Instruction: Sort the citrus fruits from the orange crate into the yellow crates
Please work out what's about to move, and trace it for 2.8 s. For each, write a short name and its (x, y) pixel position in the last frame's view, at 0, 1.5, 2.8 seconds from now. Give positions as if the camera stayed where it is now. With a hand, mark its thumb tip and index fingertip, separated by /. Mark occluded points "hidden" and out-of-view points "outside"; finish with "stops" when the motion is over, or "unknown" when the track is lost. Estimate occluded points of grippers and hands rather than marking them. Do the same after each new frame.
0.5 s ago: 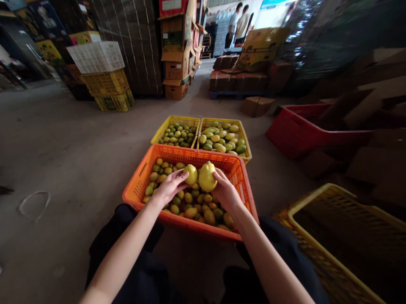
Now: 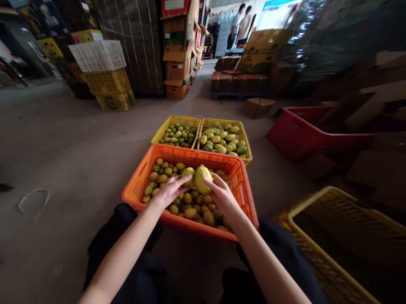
large bumpy yellow citrus fruit: (203, 179) (208, 176) (234, 179)
left hand: (190, 176)/(192, 176) (196, 185)/(193, 167) (189, 155)/(190, 159)
right hand: (205, 178)/(203, 174) (202, 184)/(211, 168) (241, 166)/(229, 169)

